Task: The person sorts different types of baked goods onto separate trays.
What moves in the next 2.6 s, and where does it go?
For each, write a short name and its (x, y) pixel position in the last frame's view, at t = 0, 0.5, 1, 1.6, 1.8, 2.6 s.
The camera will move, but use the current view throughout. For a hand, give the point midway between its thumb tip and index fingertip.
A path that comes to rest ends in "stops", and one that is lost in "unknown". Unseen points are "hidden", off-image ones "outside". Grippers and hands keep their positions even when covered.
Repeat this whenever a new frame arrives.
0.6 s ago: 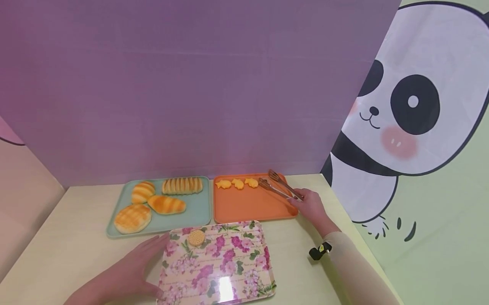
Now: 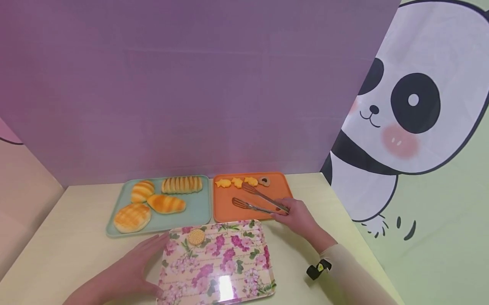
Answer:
metal tongs: (260, 202) (234, 231) (223, 238) (223, 237) (223, 237) (234, 222)
round golden cookie: (196, 237) (196, 237) (196, 237) (196, 236) (196, 237) (209, 218)
right hand: (264, 208) (241, 233) (230, 238) (229, 238) (229, 237) (241, 224)

